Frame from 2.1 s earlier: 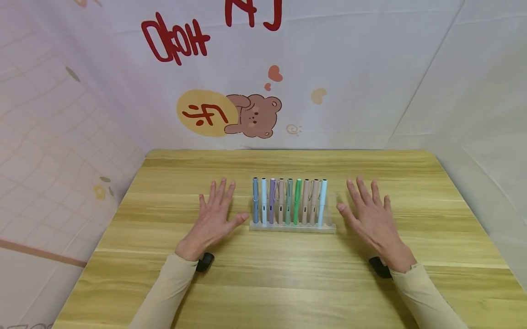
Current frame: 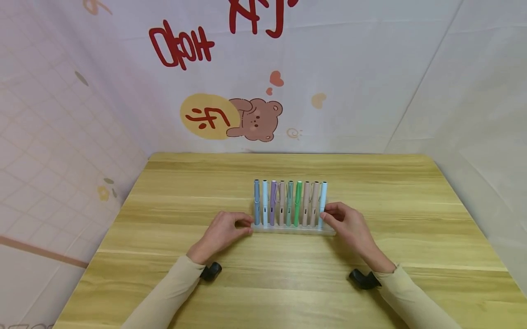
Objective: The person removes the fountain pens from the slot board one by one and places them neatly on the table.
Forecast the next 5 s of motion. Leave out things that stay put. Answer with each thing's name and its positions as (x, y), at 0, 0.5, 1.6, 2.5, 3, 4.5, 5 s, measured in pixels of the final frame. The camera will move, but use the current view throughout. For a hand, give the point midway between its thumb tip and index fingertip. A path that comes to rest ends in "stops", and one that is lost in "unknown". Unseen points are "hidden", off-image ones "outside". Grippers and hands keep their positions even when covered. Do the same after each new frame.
light blue fountain pen: (323, 205) (326, 201) (347, 193) (354, 195) (353, 196) (346, 201) (347, 200)
right hand: (324, 213) (328, 209) (347, 199) (355, 201) (355, 200) (347, 203) (349, 202)

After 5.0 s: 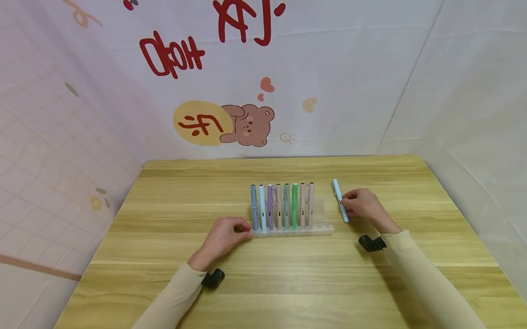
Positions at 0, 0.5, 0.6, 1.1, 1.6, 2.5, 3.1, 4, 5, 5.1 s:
beige fountain pen: (311, 206) (311, 206) (311, 206) (311, 206) (311, 206) (311, 206) (313, 204) (320, 198) (342, 193) (343, 193)
right hand: (343, 203) (343, 202) (344, 201) (349, 197) (340, 203) (318, 210) (313, 213) (320, 204) (343, 197) (345, 197)

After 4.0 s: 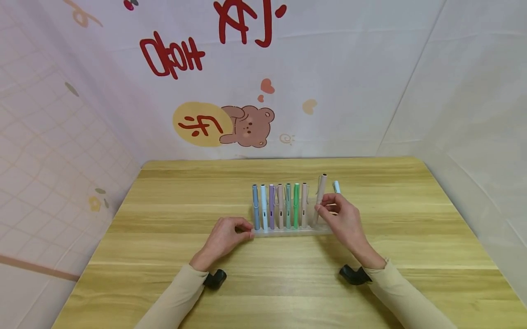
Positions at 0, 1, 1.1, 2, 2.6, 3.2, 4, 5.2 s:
beige fountain pen: (319, 199) (341, 193) (343, 194) (349, 194) (350, 194) (348, 198) (347, 201) (342, 196)
right hand: (320, 205) (342, 198) (345, 198) (353, 196) (353, 195) (350, 198) (349, 202) (329, 209)

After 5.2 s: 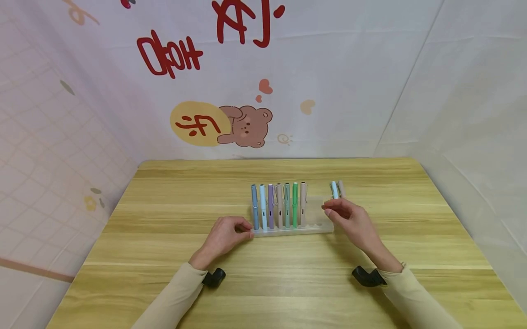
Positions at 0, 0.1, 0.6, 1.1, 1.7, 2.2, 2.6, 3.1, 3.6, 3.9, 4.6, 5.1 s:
beige fountain pen: (303, 205) (303, 205) (303, 205) (303, 204) (307, 201) (314, 194) (323, 193) (334, 192) (346, 193) (349, 192) (354, 193) (355, 195)
right hand: (327, 209) (321, 211) (307, 214) (305, 214) (309, 207) (315, 202) (324, 199) (335, 199) (347, 198) (351, 198) (358, 198) (358, 199)

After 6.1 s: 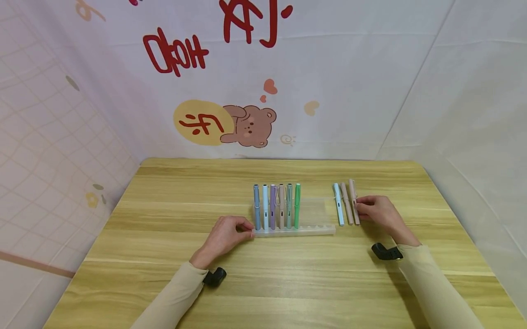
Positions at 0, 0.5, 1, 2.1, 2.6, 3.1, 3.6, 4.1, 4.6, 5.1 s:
right hand: (357, 205) (356, 206) (356, 207) (360, 205) (356, 202) (338, 210) (317, 215) (307, 210) (301, 212) (298, 216)

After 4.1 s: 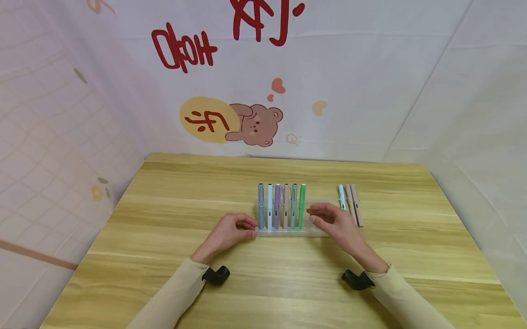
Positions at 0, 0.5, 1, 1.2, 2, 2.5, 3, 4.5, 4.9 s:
bright green fountain pen: (301, 206) (301, 206) (301, 208) (301, 207) (308, 203) (316, 200) (332, 199) (367, 196) (371, 196)
right hand: (310, 214) (304, 215) (301, 219) (300, 220) (306, 212) (316, 209) (332, 208) (368, 204) (373, 203)

